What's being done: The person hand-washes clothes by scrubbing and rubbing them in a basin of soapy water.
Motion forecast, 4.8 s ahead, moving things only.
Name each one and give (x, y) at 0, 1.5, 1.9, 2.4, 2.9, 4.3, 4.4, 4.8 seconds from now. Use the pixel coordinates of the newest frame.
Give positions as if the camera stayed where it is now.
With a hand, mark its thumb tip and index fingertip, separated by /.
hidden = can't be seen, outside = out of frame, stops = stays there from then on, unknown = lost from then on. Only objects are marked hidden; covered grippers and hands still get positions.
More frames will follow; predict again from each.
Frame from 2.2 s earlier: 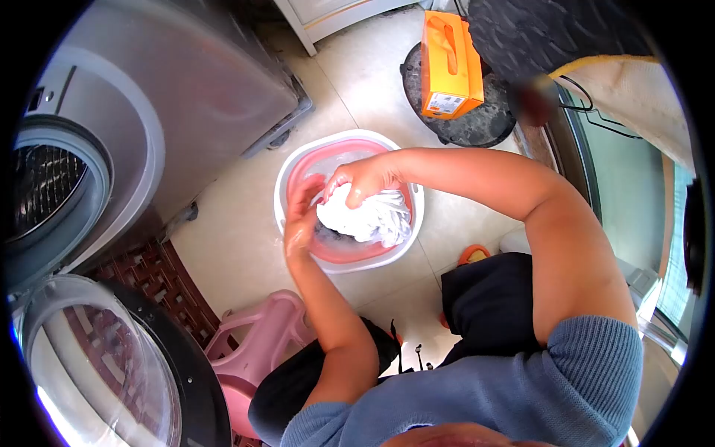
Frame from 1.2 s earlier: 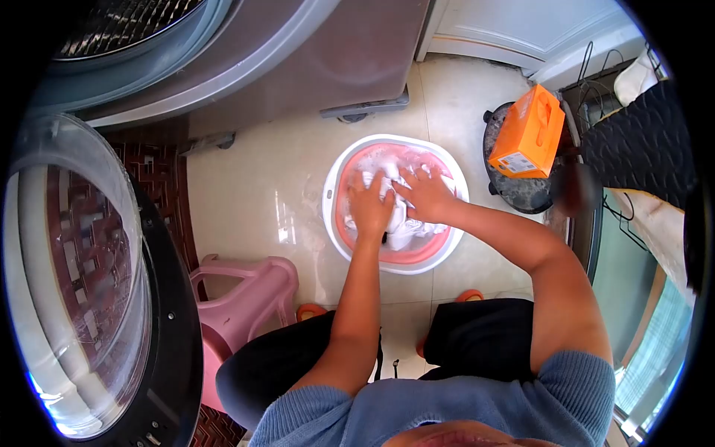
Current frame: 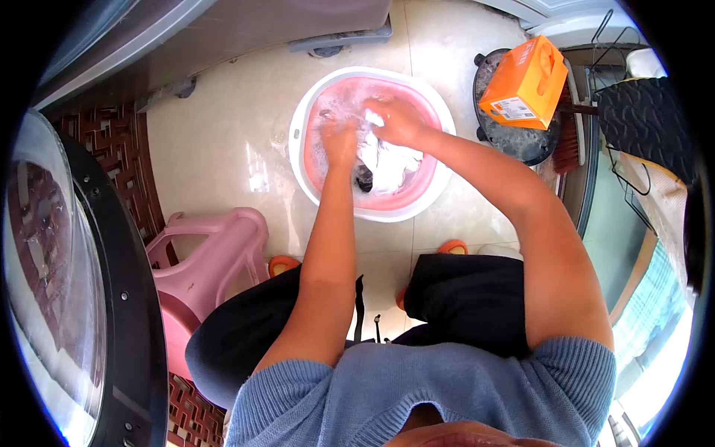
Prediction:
left hand: (352, 118)/(345, 115) (349, 127)/(352, 117) (347, 113)/(342, 105) (357, 123)/(359, 120) (344, 112)/(348, 109) (340, 108)/(357, 112) (338, 106)/(351, 106) (360, 124)/(349, 108)
right hand: (376, 133)/(364, 115) (375, 138)/(368, 115) (375, 137)/(362, 121) (378, 136)/(375, 116) (366, 146)/(356, 134) (385, 121)/(378, 114) (390, 126)/(379, 110) (395, 142)/(388, 130)

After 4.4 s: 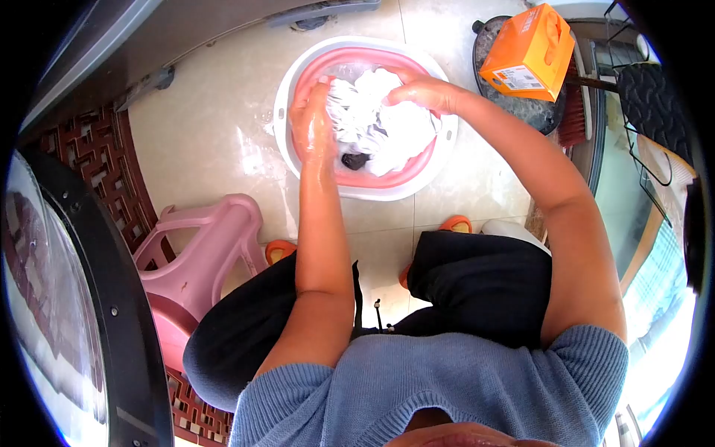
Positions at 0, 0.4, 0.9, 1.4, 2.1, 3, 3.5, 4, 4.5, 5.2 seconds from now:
wet white garment: (380, 121) (381, 129) (377, 133) (378, 132) (376, 131) (375, 129) (361, 115) (374, 129) (384, 117) (366, 114)
left hand: (323, 80)/(337, 78) (350, 97)/(338, 81) (357, 101)/(359, 90) (342, 95)/(332, 88) (344, 98)/(340, 90) (344, 98)/(338, 87) (333, 90)/(350, 80) (378, 100)/(364, 72) (334, 102)/(327, 86) (328, 98)/(337, 82)
right hand: (383, 98)/(370, 82) (390, 115)/(382, 102) (357, 114)/(355, 96) (373, 105)/(361, 86) (381, 107)/(372, 85) (379, 110)/(372, 88) (359, 156)/(343, 148) (382, 122)/(365, 91) (399, 100)/(394, 75) (364, 155)/(347, 138)

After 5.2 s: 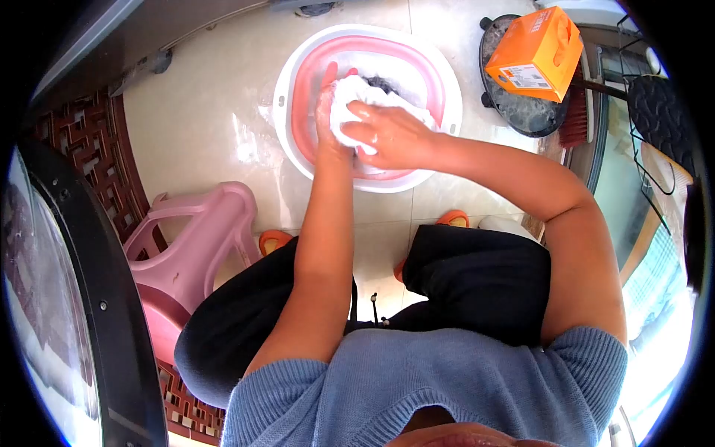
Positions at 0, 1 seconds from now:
left hand: (332, 85)/(342, 70) (345, 95)/(353, 83)
right hand: (367, 145)/(350, 127) (363, 127)/(349, 111)

